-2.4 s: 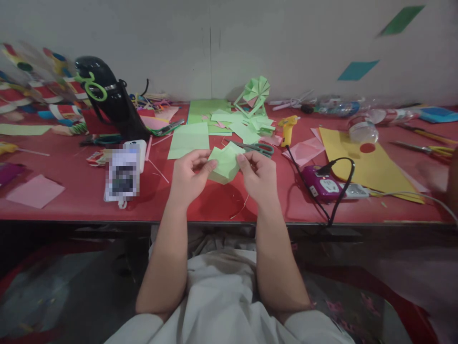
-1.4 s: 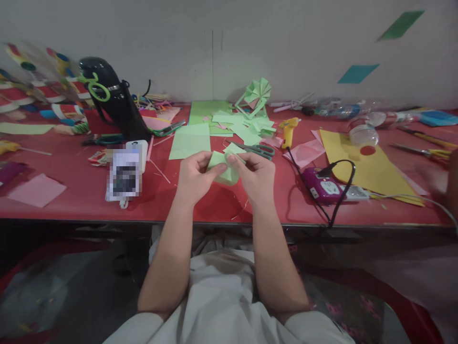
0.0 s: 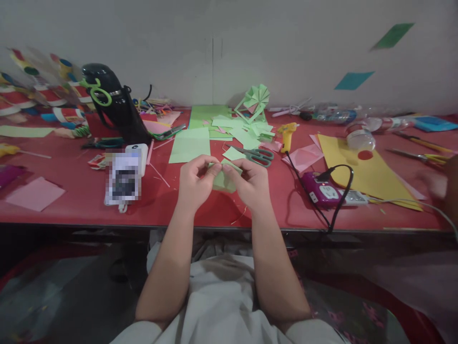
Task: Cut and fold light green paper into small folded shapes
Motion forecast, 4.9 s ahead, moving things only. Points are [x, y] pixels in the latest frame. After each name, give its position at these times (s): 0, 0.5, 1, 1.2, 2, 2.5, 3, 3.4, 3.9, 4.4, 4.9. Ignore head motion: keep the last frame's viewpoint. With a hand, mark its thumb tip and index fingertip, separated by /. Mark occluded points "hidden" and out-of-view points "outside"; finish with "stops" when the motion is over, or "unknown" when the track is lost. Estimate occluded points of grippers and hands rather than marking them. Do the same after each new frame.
folded light green paper: [223, 179] [228, 174] [215, 170] [214, 170] [225, 170] [224, 171] [222, 170] [221, 170] [219, 168] [222, 165] [220, 164]
left hand: [222, 164]/[221, 168] [228, 164]/[224, 166] [209, 159]/[204, 143] [206, 157]/[212, 157] [217, 167]/[216, 171] [221, 168]/[217, 159] [218, 167]/[216, 161] [217, 166]/[212, 163] [215, 166]/[211, 162] [216, 166]/[217, 158] [211, 165]/[216, 155]
right hand: [224, 165]/[224, 170] [235, 158]/[233, 166] [207, 197]/[224, 143] [212, 190]/[207, 159] [227, 164]/[232, 177] [236, 160]/[240, 158] [237, 161]/[238, 165] [237, 160]/[231, 163] [232, 164]/[231, 160] [220, 173]/[214, 167] [221, 176]/[209, 171]

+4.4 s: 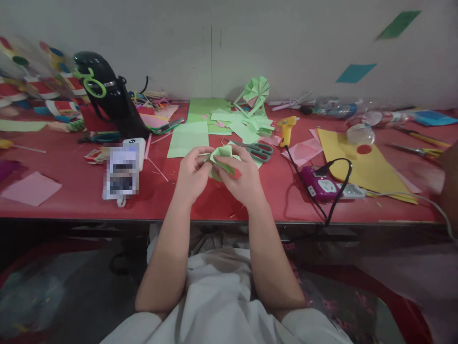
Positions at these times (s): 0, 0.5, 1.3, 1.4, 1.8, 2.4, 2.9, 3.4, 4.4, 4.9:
folded light green paper: [221, 159] [218, 158] [223, 159] [223, 158] [222, 157] [225, 158] [242, 160] [248, 160] [216, 151] [226, 154]
left hand: [215, 160]/[215, 151] [210, 158]/[214, 148] [213, 168]/[216, 151] [212, 170]/[216, 151] [213, 171]/[215, 152] [218, 161]/[223, 151] [234, 165]/[240, 155] [237, 169]/[249, 151] [213, 157]/[209, 140] [213, 159]/[219, 143]
right hand: [219, 166]/[212, 160] [219, 169]/[207, 165] [221, 162]/[216, 150] [221, 163]/[225, 136] [218, 163]/[220, 142] [233, 161]/[231, 141] [239, 160]/[235, 151] [240, 155]/[246, 146] [223, 160]/[227, 142] [231, 154]/[235, 141]

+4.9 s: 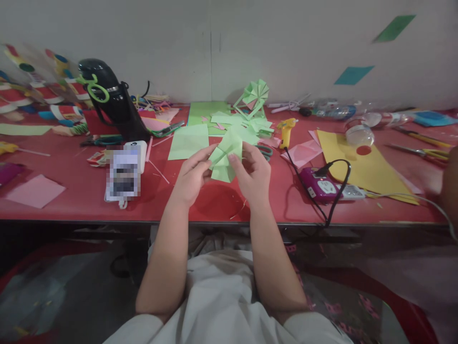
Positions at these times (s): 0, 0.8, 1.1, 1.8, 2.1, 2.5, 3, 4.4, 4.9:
left hand: [213, 161]/[219, 145] [209, 171]/[219, 150] [215, 170]/[216, 151] [216, 166]/[221, 162] [224, 167]/[222, 163] [224, 165]/[223, 162] [216, 165]/[220, 160] [221, 173]/[221, 165] [225, 172]/[222, 166]
right hand: [231, 156]/[234, 143] [231, 156]/[233, 144] [233, 154]/[235, 144] [238, 153]/[242, 145] [238, 153]/[241, 145] [224, 160]/[231, 149] [225, 158]/[230, 153] [222, 159]/[230, 156] [223, 159]/[233, 156]

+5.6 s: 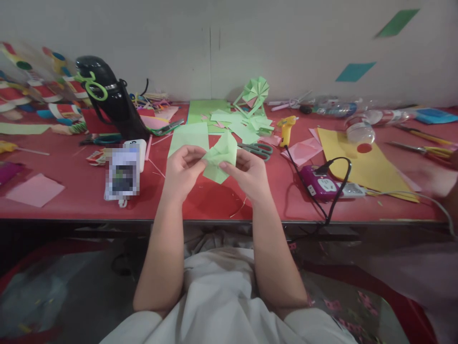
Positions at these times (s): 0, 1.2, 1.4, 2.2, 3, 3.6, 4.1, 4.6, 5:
folded light green paper: [220, 158] [220, 152] [220, 151] [217, 153] [226, 158] [223, 149] [228, 151] [225, 150] [220, 147]
left hand: [210, 160]/[205, 155] [217, 161]/[212, 155] [216, 162]/[211, 159] [219, 158]/[217, 161] [222, 158]/[220, 152] [211, 151]/[209, 149] [217, 152]/[215, 147] [211, 151]/[210, 147] [210, 148]/[208, 148]
right hand: [220, 163]/[223, 156] [227, 155]/[225, 158] [229, 155]/[225, 159] [222, 157]/[223, 159] [227, 157]/[227, 157] [218, 162]/[216, 159] [226, 156]/[242, 140] [232, 151]/[235, 144] [221, 162]/[224, 146]

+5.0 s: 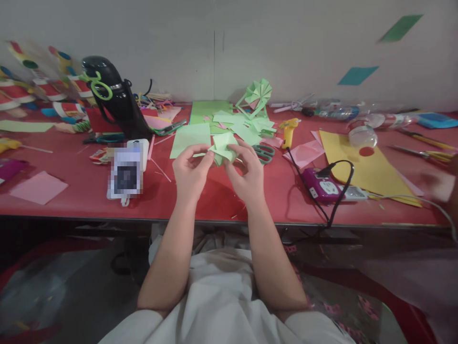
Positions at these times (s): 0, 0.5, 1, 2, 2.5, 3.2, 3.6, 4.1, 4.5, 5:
folded light green paper: [223, 148] [225, 156] [227, 153] [228, 169] [226, 164] [223, 165] [216, 163] [215, 165] [215, 162] [218, 173]
left hand: [213, 149]/[211, 149] [220, 159]/[212, 146] [220, 161]/[211, 145] [219, 154]/[222, 159] [219, 153]/[217, 156] [214, 149]/[214, 152] [211, 151]/[210, 151] [210, 148]/[209, 152] [222, 158]/[215, 146] [221, 164]/[218, 164]
right hand: [224, 163]/[227, 147] [237, 157]/[242, 142] [256, 148]/[245, 150] [226, 160]/[225, 154] [228, 158]/[227, 157] [238, 162]/[228, 158] [230, 158]/[227, 159] [224, 163]/[226, 158] [223, 164]/[227, 156] [222, 164]/[224, 156]

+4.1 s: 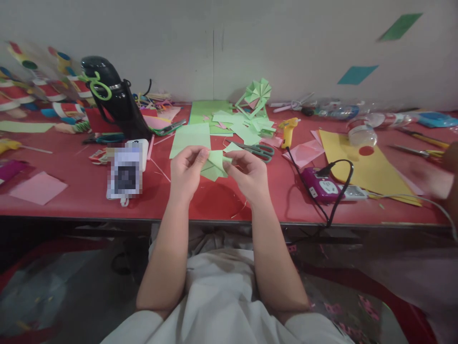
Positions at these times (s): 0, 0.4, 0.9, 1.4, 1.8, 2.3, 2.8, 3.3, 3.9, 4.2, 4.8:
folded light green paper: [215, 164] [214, 162] [217, 173] [218, 162] [227, 162] [230, 162] [229, 164] [227, 167] [227, 151] stops
left hand: [209, 148]/[208, 152] [221, 158]/[214, 146] [221, 163]/[218, 163] [217, 152]/[214, 154] [225, 162]/[226, 159] [226, 162]/[226, 154] [228, 161]/[226, 162] [225, 159]/[224, 165] [217, 154]/[216, 158] [213, 149]/[211, 157] [210, 148]/[210, 155]
right hand: [224, 163]/[226, 157] [223, 164]/[227, 155] [222, 164]/[223, 155] [225, 156]/[230, 165] [235, 156]/[234, 159] [233, 157]/[230, 156] [230, 158]/[227, 160] [227, 159]/[223, 160] [224, 160]/[216, 157] [218, 166]/[212, 159] [230, 154]/[230, 164]

